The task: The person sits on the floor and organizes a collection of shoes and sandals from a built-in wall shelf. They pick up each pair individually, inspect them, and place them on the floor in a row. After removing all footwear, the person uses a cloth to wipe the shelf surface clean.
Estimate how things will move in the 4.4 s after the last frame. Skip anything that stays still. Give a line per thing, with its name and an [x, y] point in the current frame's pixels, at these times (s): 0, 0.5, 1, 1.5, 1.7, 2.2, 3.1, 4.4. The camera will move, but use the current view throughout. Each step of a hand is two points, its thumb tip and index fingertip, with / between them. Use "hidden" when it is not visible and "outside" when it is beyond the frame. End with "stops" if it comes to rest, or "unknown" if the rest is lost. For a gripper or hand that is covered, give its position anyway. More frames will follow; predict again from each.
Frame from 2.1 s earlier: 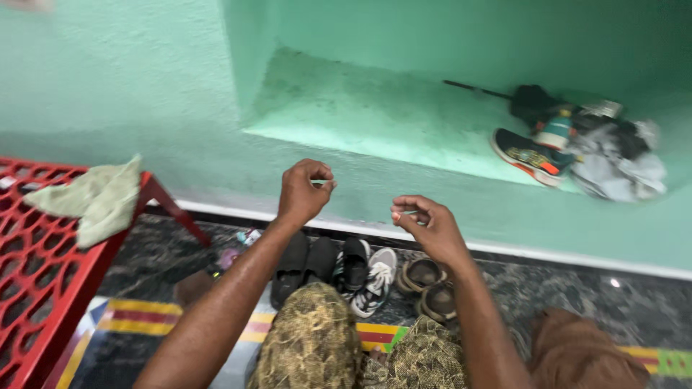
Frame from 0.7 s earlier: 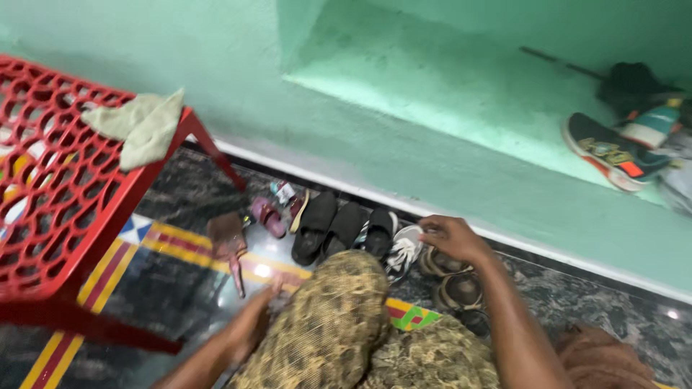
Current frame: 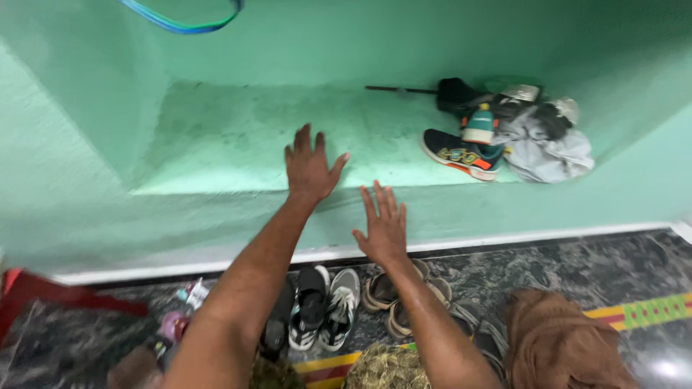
black, teal and orange sneaker: [460, 155] [460, 155] [426, 152] [357, 134] [357, 134] [363, 141] [262, 209] [234, 304]
black, teal and orange sneaker: [479, 123] [479, 123] [479, 123] [479, 123] [479, 123] [474, 142] [290, 225] [248, 302]
left hand: [346, 157]/[318, 133] [356, 162]/[322, 136] [357, 163]/[322, 136] [366, 175]/[327, 121] [366, 177]/[331, 123] [382, 171]/[360, 124] [270, 249]/[254, 230] [237, 333]/[234, 325]
right hand: [354, 230]/[363, 185] [471, 171]/[517, 143] [420, 166]/[448, 157] [398, 153]/[418, 139] [453, 155]/[484, 134] [494, 138]/[490, 142] [332, 246]/[342, 229] [279, 325]/[274, 304]

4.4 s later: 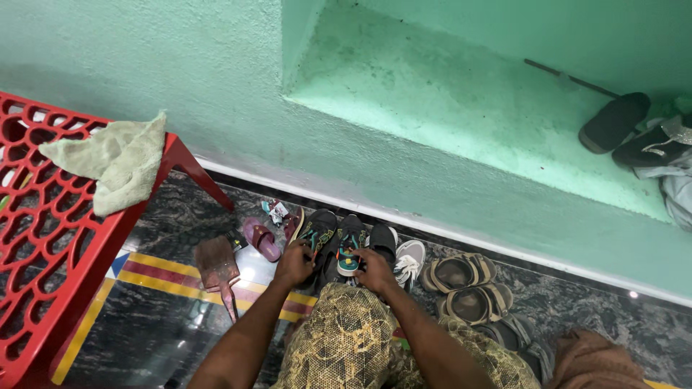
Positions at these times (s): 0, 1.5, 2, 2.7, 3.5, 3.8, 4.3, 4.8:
black, teal and orange sneaker: [316, 238] hidden hidden [378, 222] stops
black slip-on shoe: [614, 122] [614, 122] [618, 128] [552, 151] [512, 237] [422, 270] stops
left hand: [311, 264]/[310, 256] [562, 168]/[556, 126] [558, 161]/[544, 120] [558, 174]/[556, 119] [530, 160]/[526, 139] [524, 162]/[522, 138] [521, 160]/[525, 134] [547, 160]/[547, 133]
right hand: [354, 274]/[354, 252] [565, 229]/[572, 216] [590, 132]/[644, 130] [595, 159]/[606, 143] [517, 282]/[523, 277] [427, 292]/[428, 285] [510, 251]/[512, 242] outside

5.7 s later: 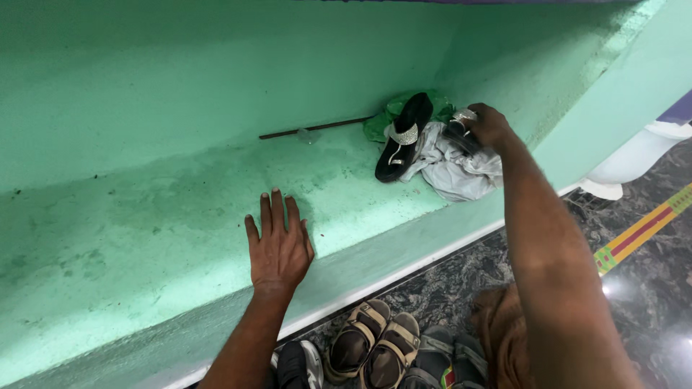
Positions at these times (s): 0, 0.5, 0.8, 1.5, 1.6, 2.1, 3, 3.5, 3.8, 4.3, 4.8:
black sandal with silver strap: [403, 136] [403, 136] [405, 140] [418, 287] [422, 300] [406, 306] [399, 301] stops
black sandal with silver strap: [463, 130] [436, 176] [432, 174] [453, 306] [457, 312] [423, 330] [413, 326] stops
crumpled white bag: [458, 168] [458, 168] [458, 168] [458, 168] [458, 168] [458, 168] [458, 168] [464, 143] [466, 149] [477, 143] [477, 143]
green plastic bag: [389, 117] [389, 117] [389, 117] [389, 117] [389, 117] [389, 117] [389, 117] [389, 117] [389, 117] [412, 109] [440, 85]
left hand: [301, 224]/[287, 199] [303, 227]/[289, 201] [304, 226]/[290, 201] [313, 222]/[302, 201] [320, 223]/[308, 201] [356, 223]/[340, 194] [383, 210]/[371, 184] [381, 210]/[370, 185] [381, 211]/[371, 184] [381, 210]/[371, 177] [374, 193]/[368, 166]
right hand: [466, 120]/[472, 104] [422, 162]/[408, 131] [410, 152]/[415, 142] [447, 299]/[449, 286] [447, 308]/[448, 296] [424, 309]/[427, 305] [421, 185]/[427, 151] [464, 152]/[477, 133] [449, 169]/[460, 142] [385, 144]/[389, 99] [461, 101]/[456, 84]

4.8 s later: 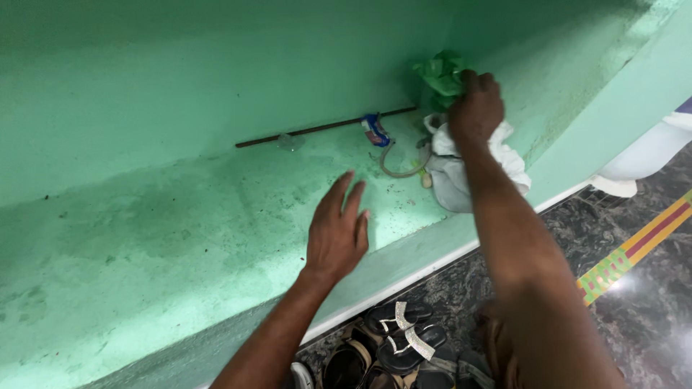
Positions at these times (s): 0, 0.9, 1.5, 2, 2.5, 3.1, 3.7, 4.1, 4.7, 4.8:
crumpled white bag: [476, 168] [476, 168] [476, 168] [476, 168] [476, 168] [469, 160] [488, 150] stops
green plastic bag: [443, 78] [441, 99] [422, 101] [422, 101] [422, 101] [422, 101] [434, 85] [435, 93] stops
curved grey tube: [397, 173] [397, 173] [382, 194] [380, 154] [380, 170] hidden hidden hidden hidden hidden
blue and pink wrapper: [375, 130] [375, 130] [375, 130] [375, 130] [375, 130] [375, 130] [375, 130] [375, 130] [325, 149] [325, 171]
left hand: [366, 210]/[359, 178] [346, 231]/[332, 204] [374, 223]/[359, 192] [374, 224]/[358, 195] [375, 223]/[357, 193] [377, 223]/[358, 192] [376, 224]/[359, 191] [376, 224]/[357, 192] [364, 225]/[352, 186] [364, 222]/[350, 184]
right hand: [467, 96]/[461, 77] [461, 131]/[449, 115] [392, 184]/[389, 173] [405, 158]/[403, 157] [401, 175]/[396, 163] [485, 102]/[488, 81] [396, 145]/[404, 122] [401, 148]/[400, 141] [341, 172]/[343, 167] [345, 190]/[348, 188]

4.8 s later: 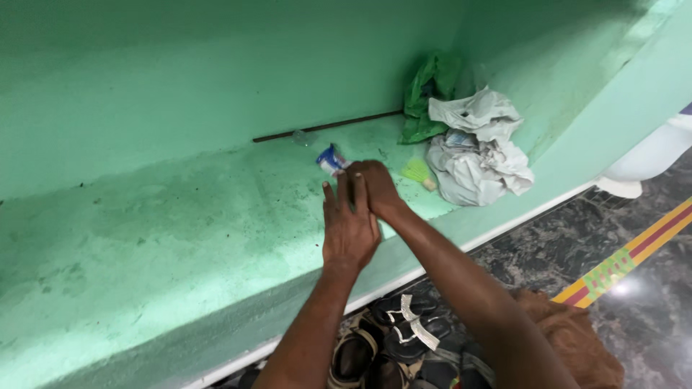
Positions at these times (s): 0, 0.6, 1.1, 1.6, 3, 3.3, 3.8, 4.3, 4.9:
pale green wiping cloth: hidden hidden hidden outside outside [353, 331] [421, 189] [418, 189] [340, 160]
blue and pink wrapper: [332, 161] [421, 274] [399, 301] [380, 324] stops
left hand: [368, 209]/[355, 173] [377, 279]/[372, 258] [307, 363]/[295, 343] outside [258, 370]/[245, 327] [345, 348]/[331, 318] [285, 247]/[261, 226] [284, 240]/[256, 222] [278, 240]/[255, 209]
right hand: [349, 181]/[352, 179] [488, 298]/[498, 283] [362, 380]/[369, 345] outside [320, 341]/[286, 319] [362, 304]/[358, 280] [398, 212]/[416, 191] [386, 175]/[391, 162] [339, 152]/[342, 131]

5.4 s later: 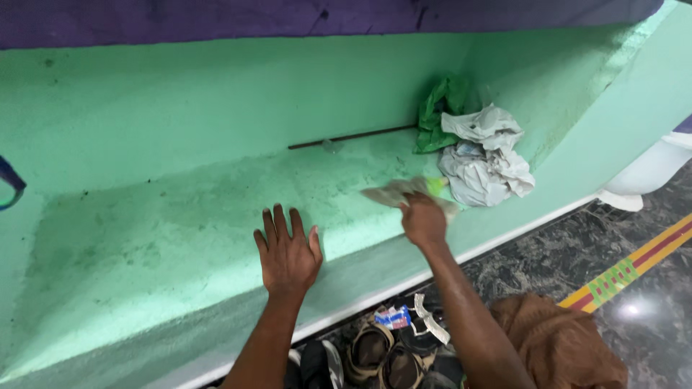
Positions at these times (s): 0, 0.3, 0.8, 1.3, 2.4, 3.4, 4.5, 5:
pale green wiping cloth: [408, 194] [397, 166] [394, 182] [383, 174] [398, 155] [364, 155] [233, 229] [181, 222]
left hand: [313, 228]/[291, 210] [315, 231]/[294, 214] [315, 231]/[295, 218] [316, 232]/[296, 222] [314, 231]/[293, 220] [312, 230]/[294, 208] [112, 322]/[76, 305] outside
right hand: [399, 206]/[402, 194] [401, 175]/[401, 166] [399, 197]/[394, 185] [387, 190]/[385, 177] [399, 164]/[403, 154] [360, 169]/[365, 157] [247, 253]/[240, 244] [197, 229]/[199, 214]

